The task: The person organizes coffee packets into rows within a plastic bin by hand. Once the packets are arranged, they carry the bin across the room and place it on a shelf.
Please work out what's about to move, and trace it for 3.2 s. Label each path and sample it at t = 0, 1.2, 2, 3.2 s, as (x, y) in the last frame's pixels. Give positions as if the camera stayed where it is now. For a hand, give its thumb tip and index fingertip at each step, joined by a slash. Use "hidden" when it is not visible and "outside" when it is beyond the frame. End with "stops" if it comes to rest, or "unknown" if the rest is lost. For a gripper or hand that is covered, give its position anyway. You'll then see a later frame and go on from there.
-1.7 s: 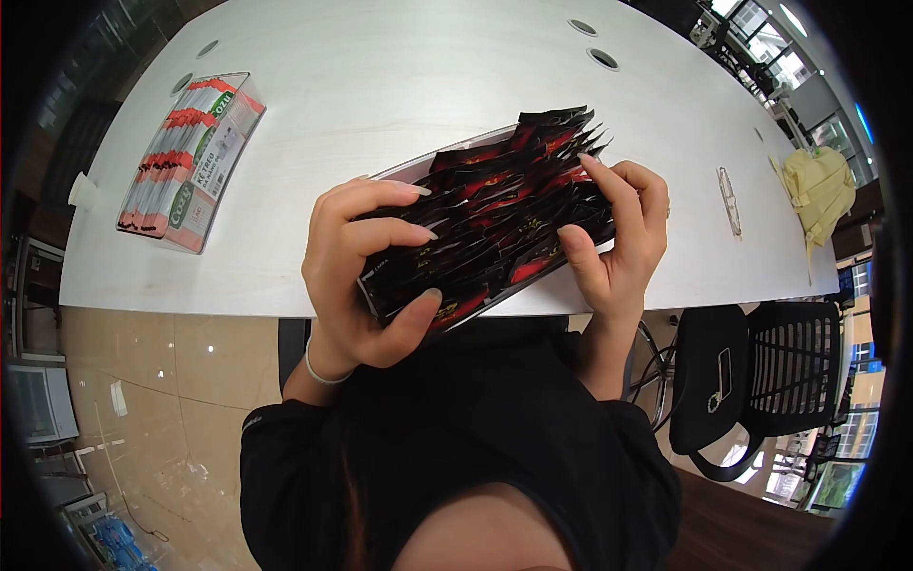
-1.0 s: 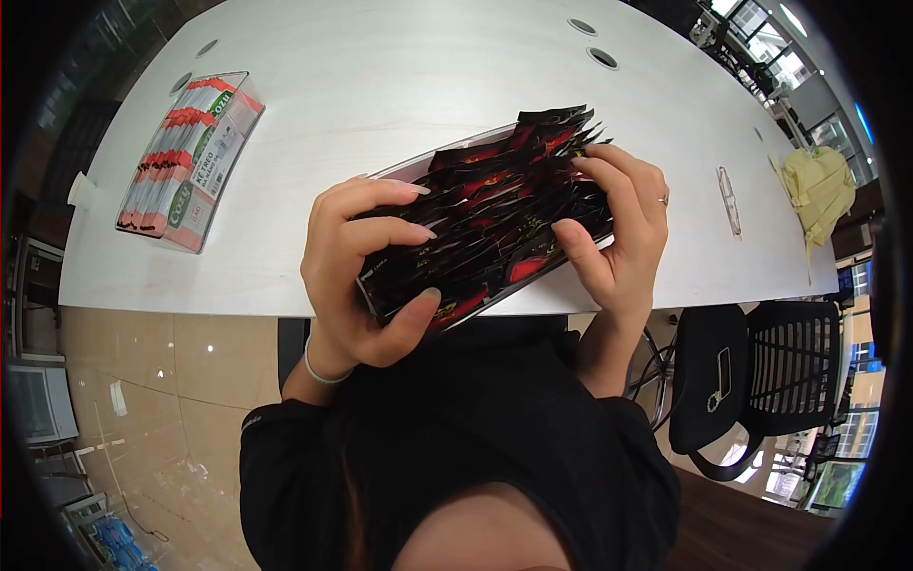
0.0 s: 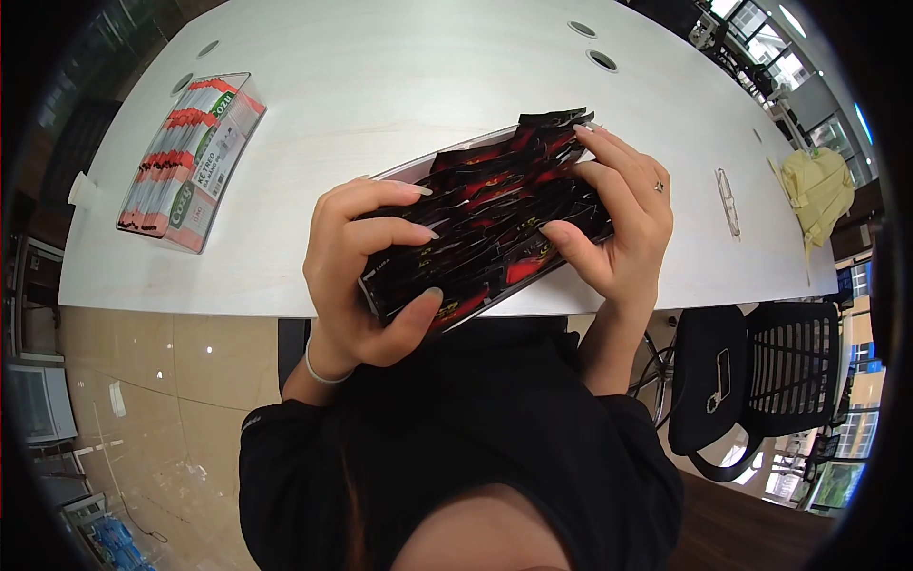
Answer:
right hand: (528, 225)/(581, 171) (527, 223)/(574, 174) (527, 224)/(578, 174) (528, 225)/(568, 151)

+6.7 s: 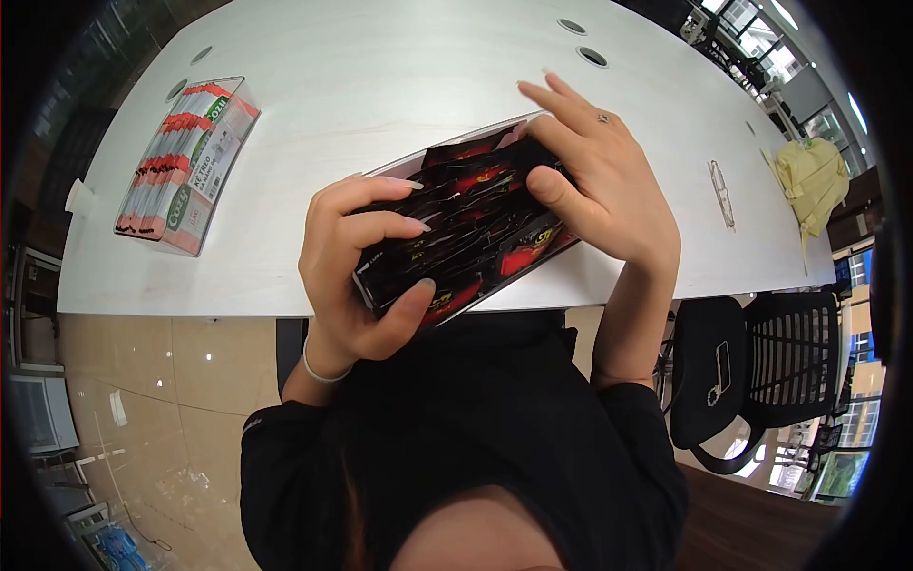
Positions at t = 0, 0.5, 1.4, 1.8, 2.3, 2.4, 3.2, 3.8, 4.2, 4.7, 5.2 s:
clear plastic bin: (471, 221) (472, 221) (471, 219) (470, 221) (471, 221) (472, 220) (477, 223) (471, 222) (486, 225) (499, 215) (501, 217)
bunch of black and red coffee packets: (471, 223) (472, 222) (471, 221) (469, 224) (469, 224) (470, 223) (477, 225) (472, 225) (493, 222) (506, 211) (509, 213)
left hand: (424, 280)/(410, 223) (425, 279)/(410, 223) (425, 281)/(411, 224) (425, 282)/(411, 224) (429, 284)/(413, 227) (429, 285)/(413, 227) (395, 305)/(411, 224) (362, 315)/(383, 183) (398, 327)/(395, 179) (426, 321)/(417, 188) (440, 323)/(434, 205)
right hand: (503, 189)/(543, 135) (496, 169)/(545, 151) (484, 191)/(518, 131) (493, 202)/(519, 140) (505, 216)/(517, 126) (507, 219)/(517, 125) (503, 236)/(532, 104) (532, 273)/(564, 146) (480, 344)/(514, 291) (452, 328)/(477, 300) (453, 335)/(470, 290)

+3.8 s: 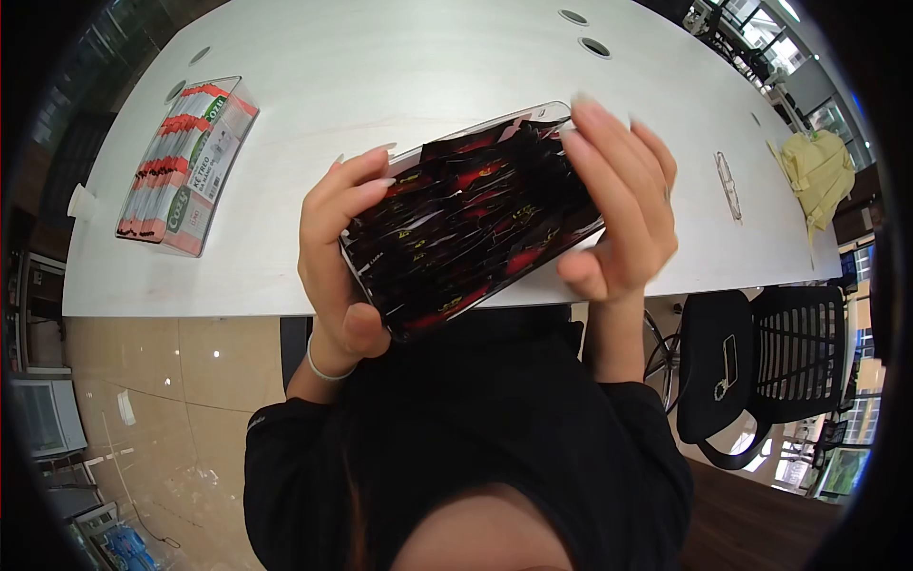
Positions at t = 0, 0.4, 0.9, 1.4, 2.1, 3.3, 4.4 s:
clear plastic bin: (468, 218) (484, 220) (497, 210) stops
bunch of black and red coffee packets: (469, 221) (491, 218) (504, 206) stops
left hand: (356, 316)/(377, 180) (393, 328)/(390, 175) (422, 320)/(413, 184) (437, 323)/(431, 201) (433, 320)/(434, 206) unknown
right hand: (532, 270)/(564, 137) (480, 343)/(514, 288) (451, 327)/(476, 298) (452, 334)/(468, 288) (464, 342)/(471, 299) (468, 361)/(488, 303) (455, 341)/(475, 312)

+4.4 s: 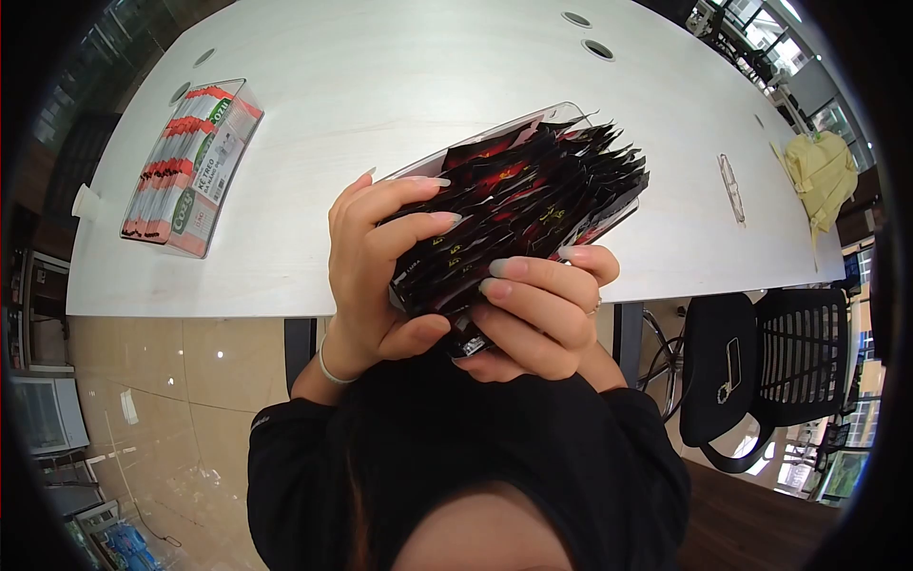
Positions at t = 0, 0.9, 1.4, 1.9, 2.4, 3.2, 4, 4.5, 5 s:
left hand: (452, 322)/(438, 212) (480, 348)/(458, 240) (491, 359)/(495, 313) (467, 289)/(466, 271) (463, 323)/(477, 332) (452, 294)/(452, 290) (446, 324)/(448, 279) (456, 366)/(459, 307) (439, 358)/(444, 297)
right hand: (457, 343)/(477, 314) (466, 348)/(492, 323) (483, 364)/(515, 321) (475, 361)/(476, 293) (477, 354)/(485, 294) (479, 345)/(503, 300) (468, 341)/(484, 283) (467, 337)/(487, 286) (467, 328)/(492, 288)

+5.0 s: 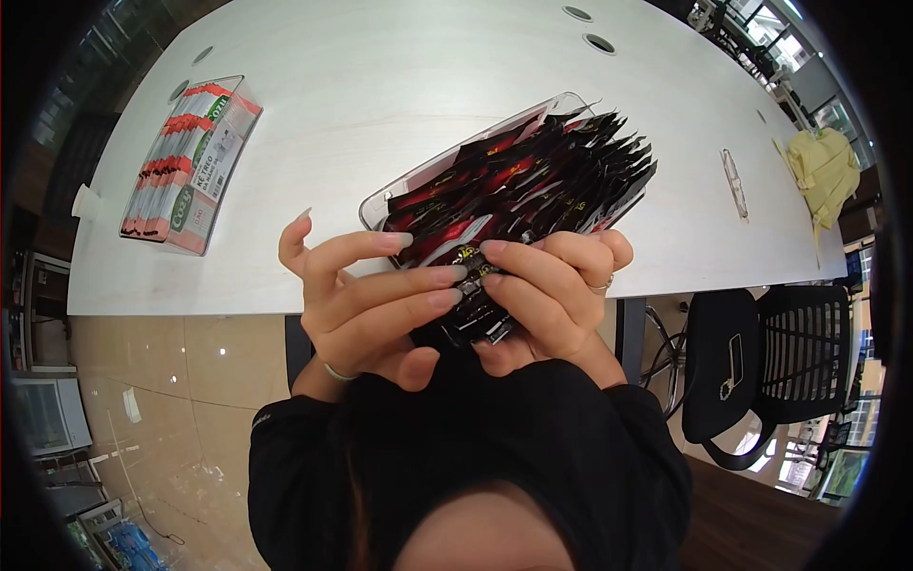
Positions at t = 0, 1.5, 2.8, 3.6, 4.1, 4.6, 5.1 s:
left hand: (439, 355)/(444, 293) (459, 374)/(409, 282) (458, 346)/(396, 191) unknown
right hand: (468, 324)/(494, 283) (459, 308)/(486, 256) (593, 274)/(610, 219) (551, 253)/(577, 215) (550, 251)/(584, 228) (543, 246)/(571, 187) (548, 253)/(570, 198)

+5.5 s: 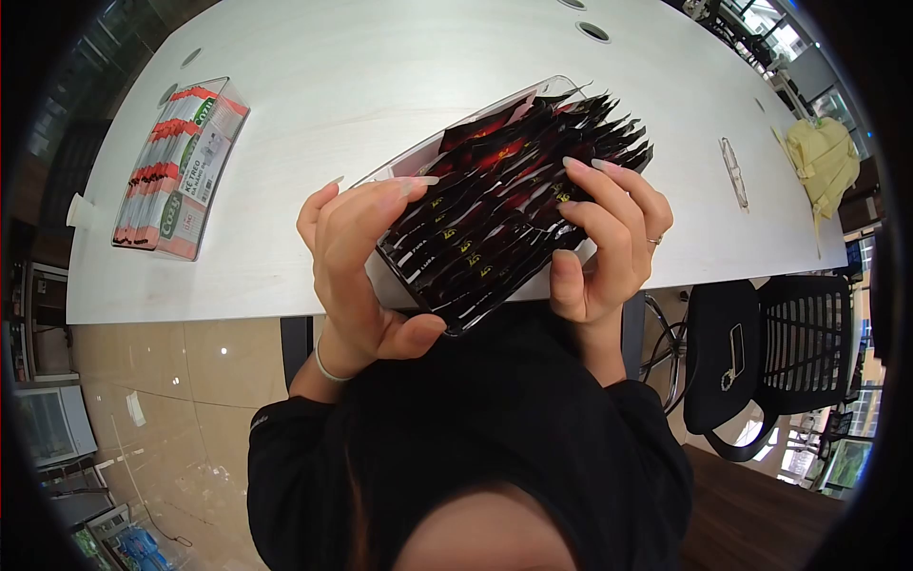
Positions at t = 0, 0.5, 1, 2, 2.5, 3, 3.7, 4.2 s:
right hand: (538, 245)/(562, 205) (536, 249)/(551, 179) (537, 242)/(552, 199) (514, 224)/(529, 157) (525, 222)/(538, 190) (500, 218)/(520, 138) (514, 207)/(528, 175) (554, 213)/(590, 138)

